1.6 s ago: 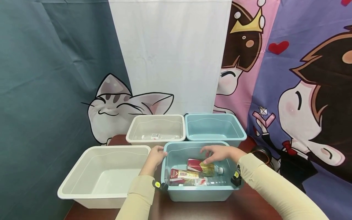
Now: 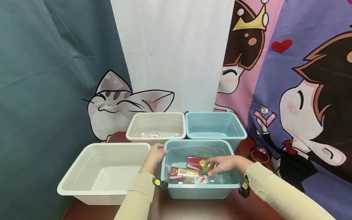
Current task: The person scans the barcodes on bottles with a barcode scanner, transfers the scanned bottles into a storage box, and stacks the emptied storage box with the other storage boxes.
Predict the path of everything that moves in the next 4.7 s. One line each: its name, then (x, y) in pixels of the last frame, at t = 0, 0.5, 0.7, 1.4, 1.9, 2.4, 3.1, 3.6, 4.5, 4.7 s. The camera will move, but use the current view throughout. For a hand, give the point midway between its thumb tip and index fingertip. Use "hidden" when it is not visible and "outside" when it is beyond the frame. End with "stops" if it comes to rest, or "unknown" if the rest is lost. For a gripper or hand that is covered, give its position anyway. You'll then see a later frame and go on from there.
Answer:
clear water bottle with red and white label: (205, 180) (205, 179) (205, 179) (204, 180) (203, 178) (201, 167) (197, 153) (197, 146) (198, 135) (199, 134)
right hand: (207, 172) (207, 181) (207, 183) (210, 184) (208, 180) (207, 170) (204, 157) (201, 150) (199, 140) (199, 139)

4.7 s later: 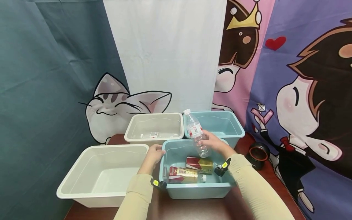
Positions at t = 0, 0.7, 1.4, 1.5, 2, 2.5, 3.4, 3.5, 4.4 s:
clear water bottle with red and white label: (196, 133) (198, 131) (197, 130) (196, 130) (194, 134) (192, 139) stops
left hand: (163, 149) (163, 150) (168, 137) (172, 134) (183, 129) (186, 130) (181, 131) stops
right hand: (197, 138) (198, 136) (197, 135) (197, 135) (194, 140) (192, 144) (191, 142) (191, 142) (193, 140)

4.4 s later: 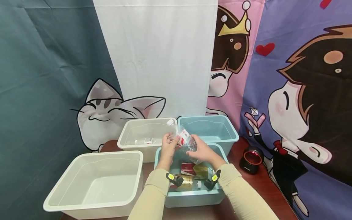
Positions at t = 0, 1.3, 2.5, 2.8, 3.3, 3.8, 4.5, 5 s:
clear water bottle with red and white label: (185, 141) (184, 144) (187, 146) (188, 146) (191, 143) (197, 140) (212, 138) (223, 137)
left hand: (175, 135) (174, 134) (178, 137) (179, 137) (174, 135) (166, 137) (157, 145) (156, 151)
right hand: (187, 145) (185, 148) (186, 146) (187, 146) (190, 143) (197, 140) (213, 137) (223, 137)

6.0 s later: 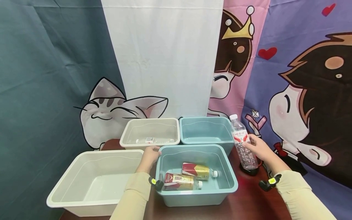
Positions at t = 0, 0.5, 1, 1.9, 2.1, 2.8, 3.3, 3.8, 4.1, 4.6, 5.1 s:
clear water bottle with red and white label: (243, 142) (249, 148) (253, 153) (255, 161) (254, 162) (253, 163) (253, 165) (252, 166) stops
right hand: (244, 142) (250, 148) (254, 153) (255, 163) (257, 164) (256, 167) (257, 169) (257, 170) stops

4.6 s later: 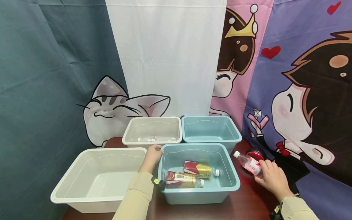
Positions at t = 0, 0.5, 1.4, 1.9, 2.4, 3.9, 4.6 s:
clear water bottle with red and white label: (254, 166) (254, 167) (251, 165) (251, 165) (252, 163) (246, 142) (232, 133)
right hand: (259, 171) (260, 171) (255, 168) (255, 169) (257, 167) (249, 146) (235, 135)

